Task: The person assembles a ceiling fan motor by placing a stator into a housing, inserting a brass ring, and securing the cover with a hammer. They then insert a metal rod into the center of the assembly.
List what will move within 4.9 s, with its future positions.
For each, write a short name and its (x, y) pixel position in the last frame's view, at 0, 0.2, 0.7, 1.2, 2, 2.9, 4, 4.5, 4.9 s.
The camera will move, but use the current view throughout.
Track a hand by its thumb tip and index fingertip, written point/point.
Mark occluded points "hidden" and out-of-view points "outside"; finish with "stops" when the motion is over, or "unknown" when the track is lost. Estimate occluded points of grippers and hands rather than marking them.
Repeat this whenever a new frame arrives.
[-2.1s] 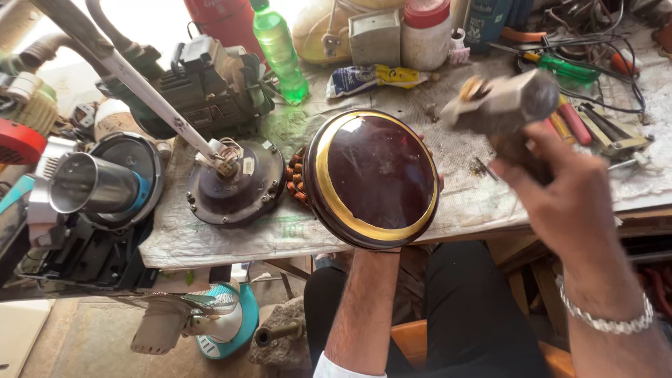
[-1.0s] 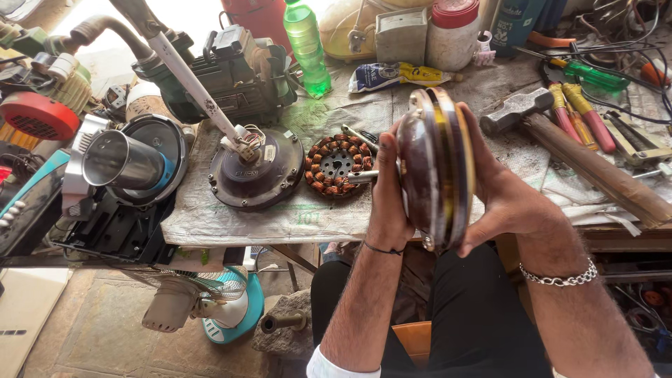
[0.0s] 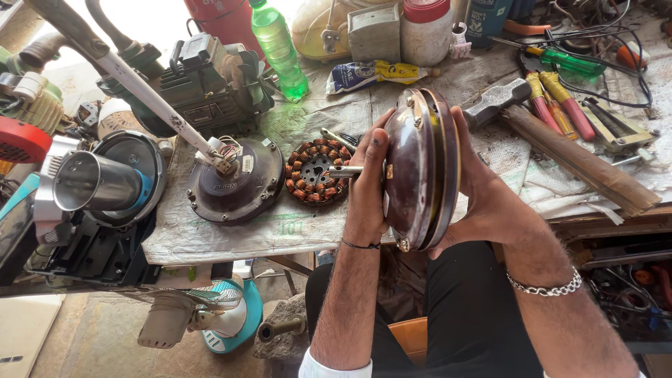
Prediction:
maroon fan motor with gold ring: (421, 170) (419, 171) (390, 170) (405, 163) (396, 163) (392, 175) (401, 172) (399, 169) (411, 177)
hammer with wooden handle: (556, 144) (556, 144) (556, 144) (556, 144) (556, 144) (538, 129) (534, 116) (555, 120) (563, 125)
left hand: (376, 134)/(394, 114) (375, 137)/(395, 113) (385, 150)/(423, 123) (375, 152)/(418, 125) (382, 151)/(446, 135) (363, 156)/(433, 152) (372, 151)/(439, 146) (371, 155)/(439, 148) (376, 158)/(440, 154)
right hand: (436, 252)/(461, 110) (432, 256)/(459, 112) (420, 241)/(400, 136) (444, 157)/(403, 106) (483, 115)/(446, 97) (532, 111)/(568, 96) (494, 134)/(499, 99) (527, 152)/(522, 117) (513, 163)/(514, 138)

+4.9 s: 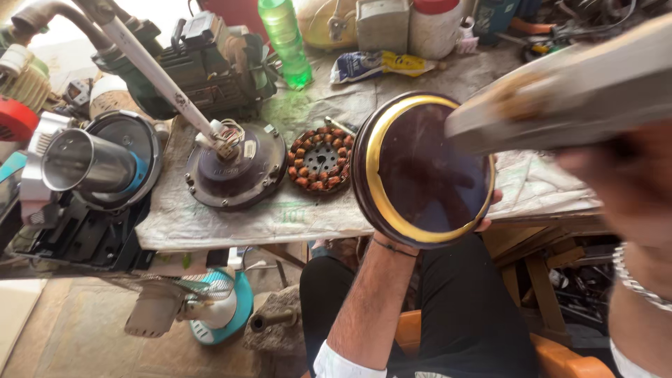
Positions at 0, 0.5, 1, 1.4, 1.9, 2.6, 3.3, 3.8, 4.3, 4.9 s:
maroon fan motor with gold ring: (423, 170) (418, 170) (410, 172) (403, 179) (398, 172) (428, 160) (441, 163) (440, 167) (436, 165) (431, 162)
hammer with wooden handle: (593, 116) (609, 111) (582, 137) (529, 97) (547, 132) stops
left hand: (388, 150)/(454, 148) (383, 149)/(451, 143) (382, 160)/(447, 152) (372, 160)/(436, 146) (368, 160)/(412, 144) (373, 137)/(386, 113) (445, 137)/(417, 111) (450, 150)/(434, 107) (444, 148)/(430, 133) (453, 223)/(376, 139)
right hand: (531, 157)/(531, 133) (546, 140)/(542, 111) (530, 168)/(531, 144) (502, 116)/(524, 97) (466, 169)/(470, 98) (478, 242)/(458, 100) (479, 198)/(489, 170) (518, 142)/(502, 133) (466, 140)/(460, 116) (436, 136)/(428, 125)

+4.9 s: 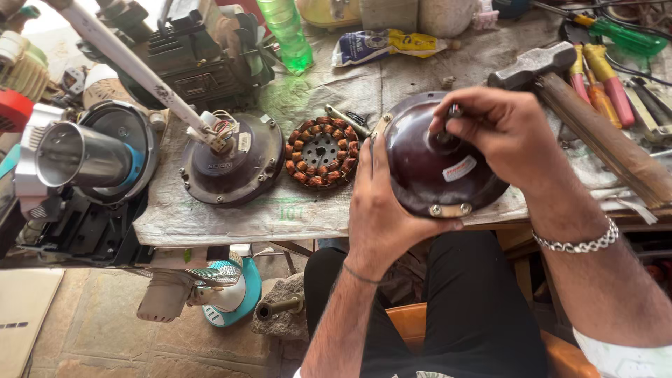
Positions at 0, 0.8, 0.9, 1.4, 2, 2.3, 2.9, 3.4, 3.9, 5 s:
maroon fan motor with gold ring: (441, 155) (451, 143) (453, 144) (448, 144) (450, 144) (449, 143) (449, 143) (447, 144) (447, 143) (453, 151)
left hand: (464, 225)/(378, 128) (452, 220)/(380, 124) (451, 221)/(379, 125) (449, 218)/(376, 126) (449, 219)/(376, 128) (449, 218)/(373, 127) (450, 220)/(372, 126) (449, 220)/(370, 127) (448, 221)/(371, 128) (447, 214)/(384, 134)
right hand: (449, 124)/(439, 111) (460, 121)/(459, 107) (457, 121)/(464, 106) (455, 122)/(449, 115) (455, 118)/(460, 102) (465, 121)/(453, 108) (457, 115)/(455, 101) (455, 109)/(458, 98) (454, 117)/(467, 99) (469, 103)/(489, 101)

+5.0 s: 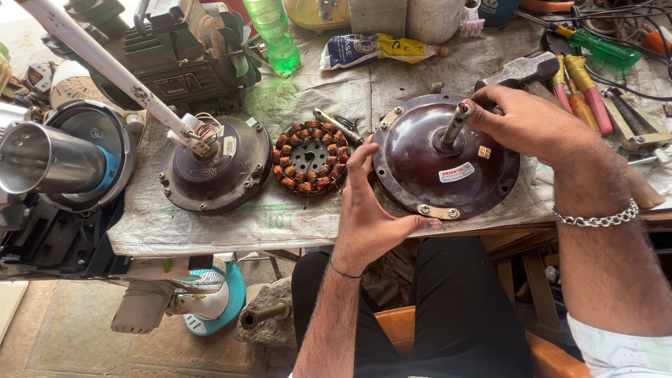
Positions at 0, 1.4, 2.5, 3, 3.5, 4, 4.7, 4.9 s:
maroon fan motor with gold ring: (445, 158) (451, 116) (446, 138) (449, 146) (447, 144) (445, 142) (441, 145) (428, 154)
copper-wound stator: (310, 158) (310, 158) (310, 158) (310, 158) (313, 146) (305, 94) stops
short metal rod: (338, 126) (338, 126) (338, 126) (338, 126) (338, 126) (338, 126) (362, 98) (369, 96)
left hand: (441, 223)/(377, 141) (404, 135)/(373, 113) (432, 179)/(377, 116) (405, 190)/(340, 130) (342, 178)/(307, 146) (320, 127)/(301, 92) (343, 126)/(341, 126) (349, 116)/(349, 112)
right hand: (460, 109)/(478, 107) (513, 130)/(506, 86) (503, 101)/(518, 129) (484, 106)/(504, 105) (485, 104)/(506, 101) (485, 104)/(504, 103) (476, 104)/(493, 100) (476, 106)/(482, 106)

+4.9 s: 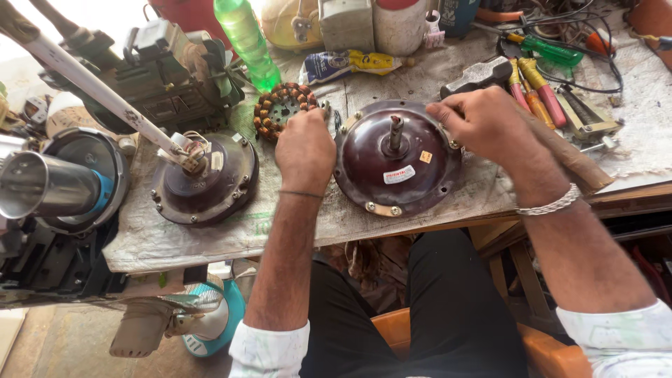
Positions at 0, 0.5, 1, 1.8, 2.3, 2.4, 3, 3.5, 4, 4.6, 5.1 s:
maroon fan motor with gold ring: (398, 159) (398, 161) (381, 167) stops
short metal rod: (324, 107) (299, 137) stops
small orange screwdriver: (539, 108) (525, 99) (507, 88) (315, 121) (297, 190) (299, 193) (306, 181) (310, 171) (308, 176) stops
green-handled screwdriver: (546, 50) (546, 50) (553, 55) (563, 61) (482, 51) (463, 49) (542, 74) (551, 64) (535, 56) (555, 58) (516, 91)
left hand: (321, 128)/(322, 124) (347, 137)/(341, 110) (381, 112)/(380, 85) (317, 127)/(319, 110) (296, 190)/(316, 176) (296, 194)/(319, 178) (307, 181)/(322, 171) (309, 172)/(326, 161) (309, 173)/(320, 154) (310, 189)/(325, 167) (309, 186)/(320, 171)
right hand: (435, 112)/(442, 112) (512, 96)/(549, 106) (505, 59)/(517, 48) (483, 51)/(496, 31) (470, 27)/(456, 16) (481, 63)/(455, 54) (463, 131)/(453, 124) (452, 124)/(451, 119) (448, 121)/(441, 108) (461, 127)/(447, 121) (450, 126)/(445, 122)

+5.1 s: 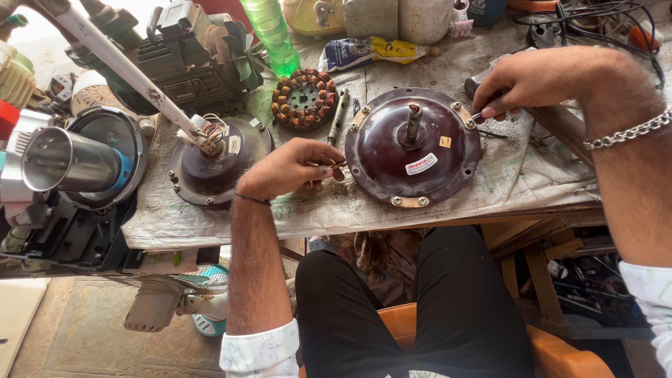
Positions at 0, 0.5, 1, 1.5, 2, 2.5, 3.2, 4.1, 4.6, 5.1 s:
small orange screwdriver: (334, 167) (338, 166) (332, 159) hidden hidden hidden (349, 118) stops
green-handled screwdriver: (556, 82) (560, 85) (589, 48) (591, 55) (606, 41) (503, 129) hidden (520, 141) hidden hidden
left hand: (332, 173)/(343, 159) (335, 171)/(347, 158) (332, 166)/(343, 153) (334, 156)/(337, 148) (319, 136)/(334, 120) (399, 119)/(397, 84) (422, 123)/(425, 106) (421, 125)/(426, 101) stops
right hand: (481, 118)/(475, 114) (476, 120)/(472, 114) (481, 118)/(475, 115) (486, 115)/(490, 108) (493, 99)/(490, 88) (448, 70)/(446, 50) (414, 105)/(417, 92) (412, 114)/(418, 106) (413, 119)/(423, 100) (414, 128)/(425, 106)

